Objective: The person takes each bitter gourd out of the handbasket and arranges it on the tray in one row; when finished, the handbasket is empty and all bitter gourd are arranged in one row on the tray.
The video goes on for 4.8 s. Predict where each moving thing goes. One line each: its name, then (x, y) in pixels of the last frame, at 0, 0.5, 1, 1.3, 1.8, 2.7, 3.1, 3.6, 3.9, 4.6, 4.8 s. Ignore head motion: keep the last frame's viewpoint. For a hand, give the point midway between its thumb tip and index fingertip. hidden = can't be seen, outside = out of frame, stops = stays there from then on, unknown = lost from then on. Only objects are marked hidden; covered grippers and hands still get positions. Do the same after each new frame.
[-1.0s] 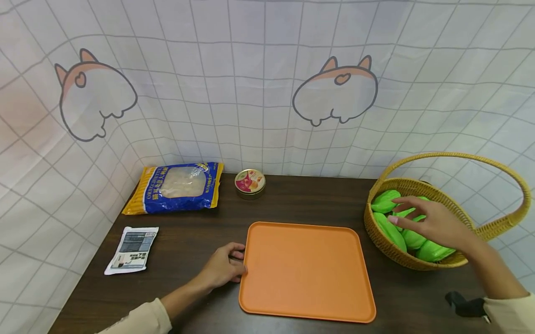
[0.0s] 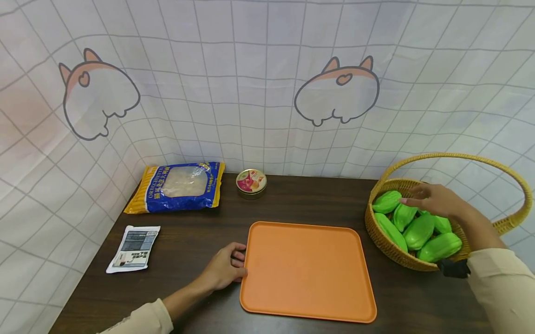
green bitter gourd: (405, 215) (405, 215) (403, 214) (403, 214) (402, 214) (403, 212) (405, 208) (409, 203) (409, 205) (403, 219) (401, 221)

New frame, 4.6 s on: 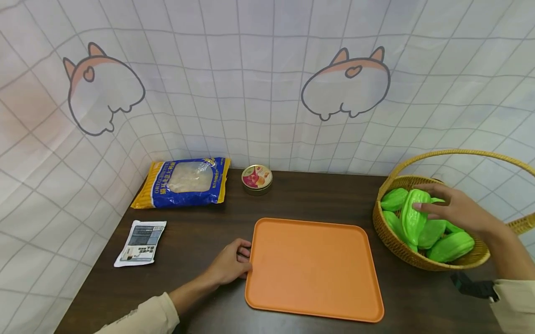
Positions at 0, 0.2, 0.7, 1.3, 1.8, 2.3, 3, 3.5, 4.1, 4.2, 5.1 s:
green bitter gourd: (415, 218) (413, 220) (407, 223) (386, 229) (346, 235) (315, 239) (286, 240) (273, 240) (264, 239) stops
right hand: (409, 196) (406, 198) (404, 200) (381, 205) (341, 212) (308, 217) (282, 220) (270, 219) (264, 219) (264, 220) (273, 213)

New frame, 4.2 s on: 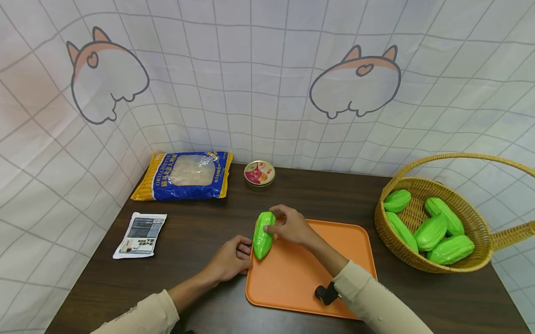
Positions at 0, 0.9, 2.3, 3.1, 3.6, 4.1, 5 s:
right hand: (266, 217) (276, 210) (389, 202) (405, 187) (405, 187) (400, 190) (396, 191)

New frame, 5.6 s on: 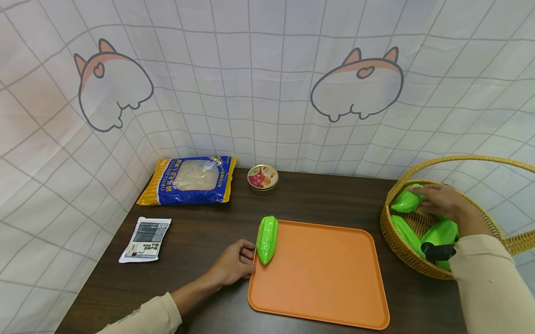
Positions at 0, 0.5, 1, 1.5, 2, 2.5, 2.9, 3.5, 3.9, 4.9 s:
green bitter gourd: (407, 199) (411, 200) (416, 200) (421, 202) (421, 205) (417, 217) (408, 229) (379, 238) (368, 244) (331, 248)
right hand: (410, 186) (414, 184) (419, 184) (424, 185) (423, 187) (419, 195) (408, 204) (375, 213) (362, 218) (328, 225)

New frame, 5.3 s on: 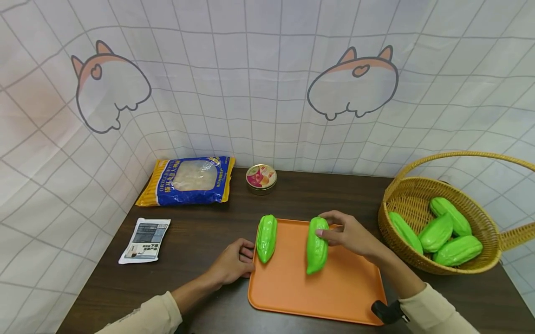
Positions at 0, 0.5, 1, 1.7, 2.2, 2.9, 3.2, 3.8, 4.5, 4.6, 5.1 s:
green bitter gourd: (317, 245) (307, 243) (298, 240) (289, 239) (285, 239) (286, 240) (295, 240) stops
right hand: (316, 223) (305, 221) (297, 218) (289, 217) (288, 219) (292, 215) (299, 212) (331, 205) (378, 202) (384, 202) (396, 200)

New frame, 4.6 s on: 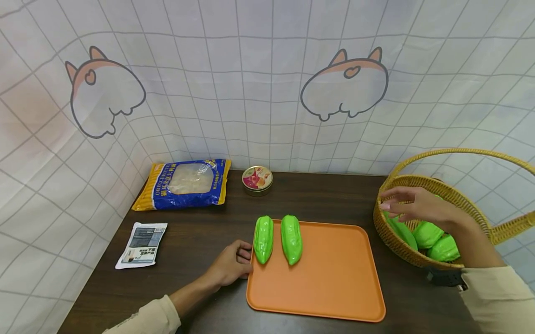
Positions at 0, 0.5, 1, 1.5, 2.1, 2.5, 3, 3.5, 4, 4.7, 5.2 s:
green bitter gourd: (402, 233) (402, 233) (402, 233) (402, 233) (401, 230) (401, 229) (399, 222) (404, 218) (411, 214) (414, 216) (408, 220)
right hand: (378, 201) (390, 198) (386, 202) (382, 209) (381, 214) (381, 211) (384, 203) (391, 198) (400, 192) (404, 193) (401, 197)

